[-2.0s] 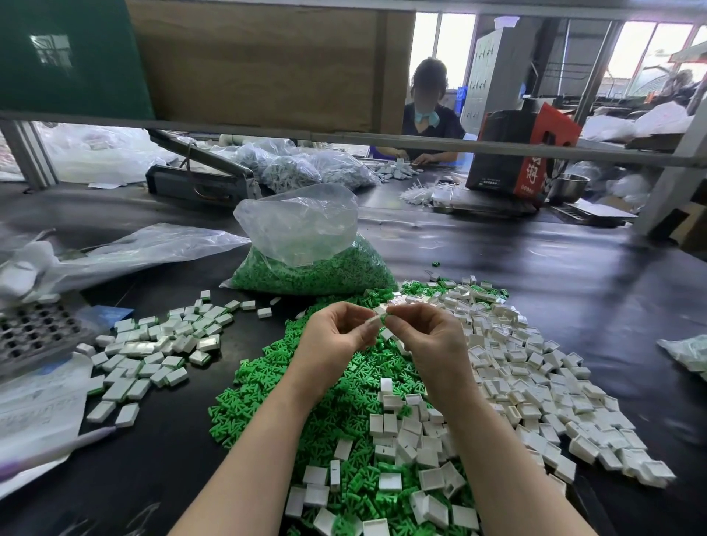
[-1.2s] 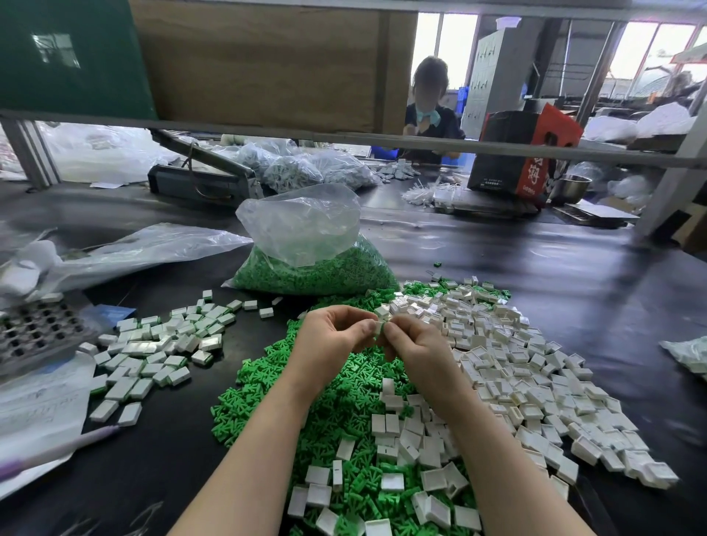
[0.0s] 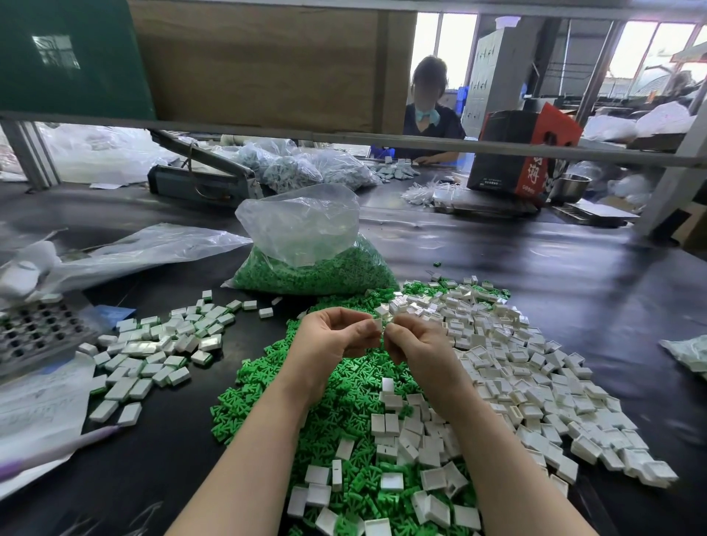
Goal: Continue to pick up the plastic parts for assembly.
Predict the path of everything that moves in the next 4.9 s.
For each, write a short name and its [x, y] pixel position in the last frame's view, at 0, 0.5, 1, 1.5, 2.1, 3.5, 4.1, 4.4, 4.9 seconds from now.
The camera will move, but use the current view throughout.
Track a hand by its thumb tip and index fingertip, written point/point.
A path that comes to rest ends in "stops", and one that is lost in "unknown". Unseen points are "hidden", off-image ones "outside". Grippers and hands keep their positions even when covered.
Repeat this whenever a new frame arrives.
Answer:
left hand: [380, 323]/[375, 321] [375, 328]/[371, 331] [378, 330]/[370, 351] [379, 337]/[376, 358] [377, 341]/[372, 363] [374, 329]/[373, 355] [372, 332]/[368, 351] [375, 332]/[373, 355] [376, 328]/[379, 352]
right hand: [387, 326]/[390, 348] [383, 326]/[389, 356] [384, 328]/[393, 359] [379, 338]/[392, 366] [377, 343]/[389, 366] [380, 332]/[381, 348] [378, 332]/[379, 358] [382, 332]/[388, 358] [384, 328]/[383, 350]

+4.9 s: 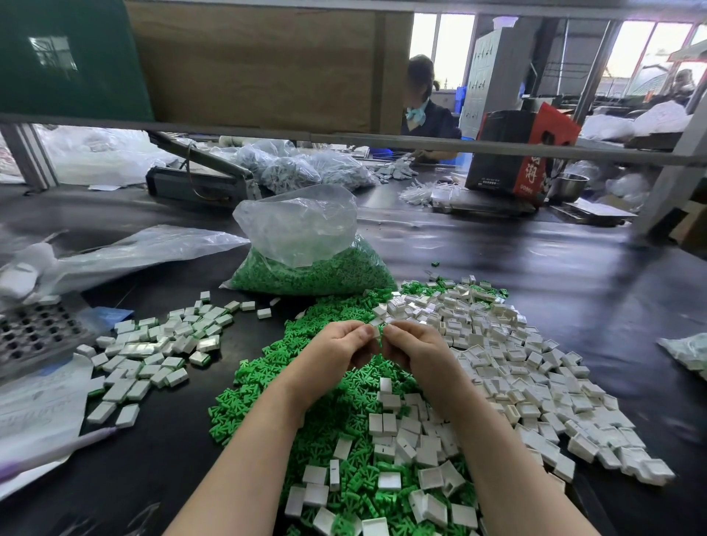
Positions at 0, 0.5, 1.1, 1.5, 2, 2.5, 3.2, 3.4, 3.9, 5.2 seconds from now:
left hand: [373, 328]/[377, 351] [373, 331]/[372, 356] [377, 338]/[380, 358] [376, 343]/[378, 361] [378, 348]/[383, 365] [380, 348]/[381, 366] [371, 329]/[378, 351] [373, 332]/[373, 353] [376, 334]/[377, 357] [380, 333]/[380, 332]
right hand: [381, 328]/[380, 350] [378, 337]/[381, 358] [377, 344]/[387, 365] [374, 349]/[385, 368] [374, 352]/[385, 370] [374, 352]/[382, 369] [377, 337]/[386, 359] [379, 342]/[388, 361] [376, 344]/[383, 365] [394, 309]/[371, 352]

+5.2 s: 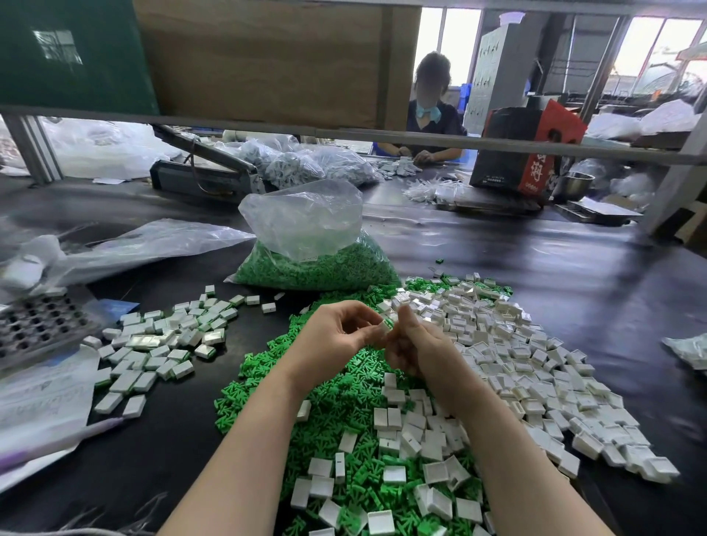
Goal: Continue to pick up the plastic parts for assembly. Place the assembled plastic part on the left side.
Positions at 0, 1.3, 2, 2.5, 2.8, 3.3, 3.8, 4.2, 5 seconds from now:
white plastic housing: hidden hidden hidden [388, 310] [303, 301] hidden hidden hidden hidden
left hand: [385, 328]/[385, 327] [394, 329]/[384, 331] [389, 325]/[384, 328] [390, 316]/[390, 317] [309, 304]/[301, 305] [219, 330]/[215, 320] [357, 329]/[354, 324] [371, 355]/[373, 343] [369, 312]/[371, 298]
right hand: [400, 305]/[377, 347] [379, 323]/[361, 333] [381, 312]/[361, 332] [395, 307]/[378, 330] [397, 313]/[393, 329] [419, 321]/[414, 316] [415, 331]/[423, 339] [420, 336]/[422, 330] [361, 356]/[360, 341]

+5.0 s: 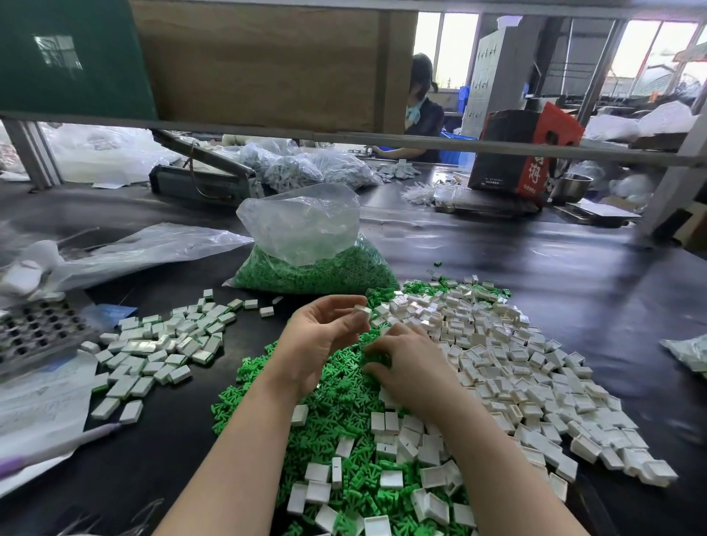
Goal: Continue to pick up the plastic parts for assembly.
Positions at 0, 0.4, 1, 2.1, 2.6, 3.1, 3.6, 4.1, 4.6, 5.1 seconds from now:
white plastic housing: [362, 311] [362, 306] [353, 309] [377, 315] [379, 321] [376, 332] [376, 343] [380, 336] [384, 330] [370, 325]
small green plastic insert: hidden hidden hidden [382, 318] [383, 325] [380, 334] [379, 345] [385, 338] [391, 331] hidden
left hand: [366, 315]/[368, 302] [360, 307]/[362, 302] [354, 313]/[351, 308] [375, 319]/[388, 310] [375, 323]/[385, 317] [376, 327]/[373, 349] [377, 338]/[377, 355] [376, 328]/[373, 348] [381, 329]/[381, 343] [367, 322]/[370, 345]
right hand: [359, 360]/[358, 344] [376, 329]/[371, 324] [393, 318]/[385, 305] [384, 322]/[384, 318] [382, 330]/[382, 346] [379, 337]/[382, 350] [377, 350]/[380, 362] [379, 335]/[384, 356] [390, 324]/[393, 351] [383, 331]/[383, 343]

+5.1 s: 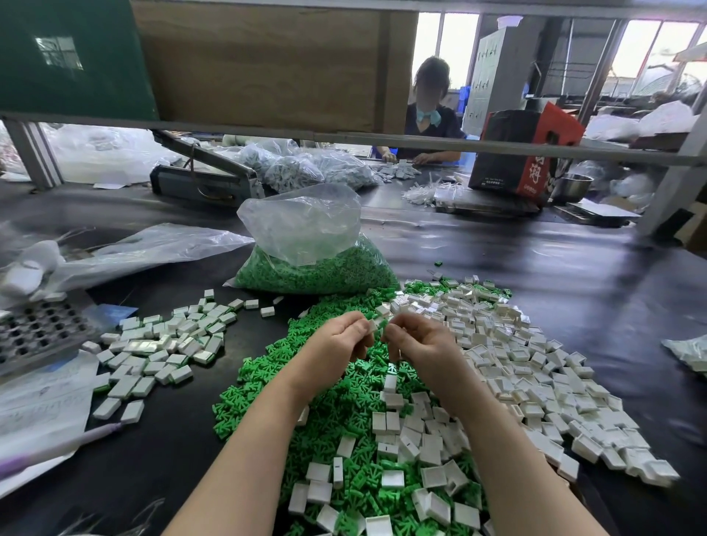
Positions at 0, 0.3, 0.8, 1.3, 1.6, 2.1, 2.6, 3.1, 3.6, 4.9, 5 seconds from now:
left hand: [368, 322]/[371, 345] [371, 323]/[366, 347] [372, 329]/[368, 350] [373, 332]/[368, 352] [378, 342]/[372, 360] [379, 345]/[374, 363] [375, 331]/[372, 354] [373, 328]/[371, 354] [378, 331]/[381, 352] [375, 332]/[381, 338] [375, 334]/[381, 336]
right hand: [384, 331]/[384, 344] [382, 338]/[386, 350] [377, 340]/[379, 357] [377, 339]/[384, 361] [377, 350]/[389, 370] [375, 352]/[389, 372] [377, 338]/[382, 364] [379, 332]/[383, 360] [381, 336]/[385, 357] [379, 332]/[387, 361] [383, 326]/[388, 358]

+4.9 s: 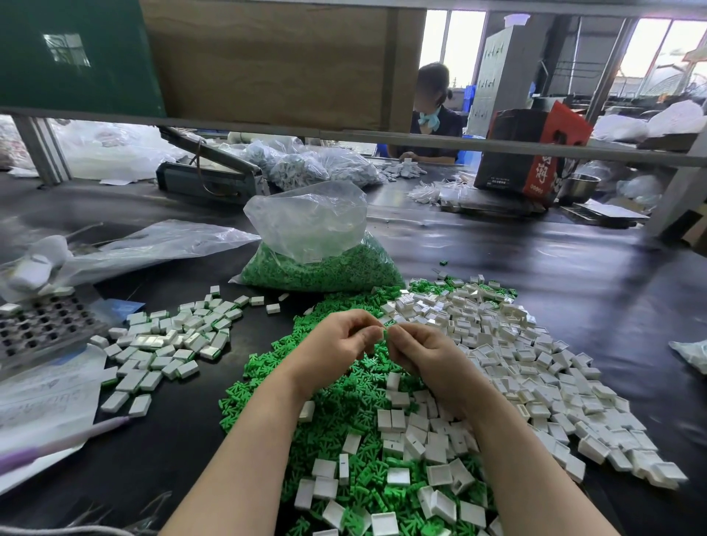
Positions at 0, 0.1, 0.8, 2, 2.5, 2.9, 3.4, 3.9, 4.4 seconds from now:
left hand: [381, 330]/[387, 336] [381, 332]/[387, 333] [394, 327]/[398, 319] [394, 333]/[399, 322] [390, 330]/[395, 329] [383, 322]/[382, 336] [383, 324]/[379, 342] [385, 327]/[384, 349] [390, 339]/[393, 362]
right hand: [385, 329]/[393, 358] [389, 324]/[394, 356] [403, 314]/[385, 340] [402, 326]/[384, 343] [391, 316]/[384, 348] [393, 322]/[393, 345] [392, 324]/[393, 348] [390, 336]/[399, 359] [387, 347]/[390, 367]

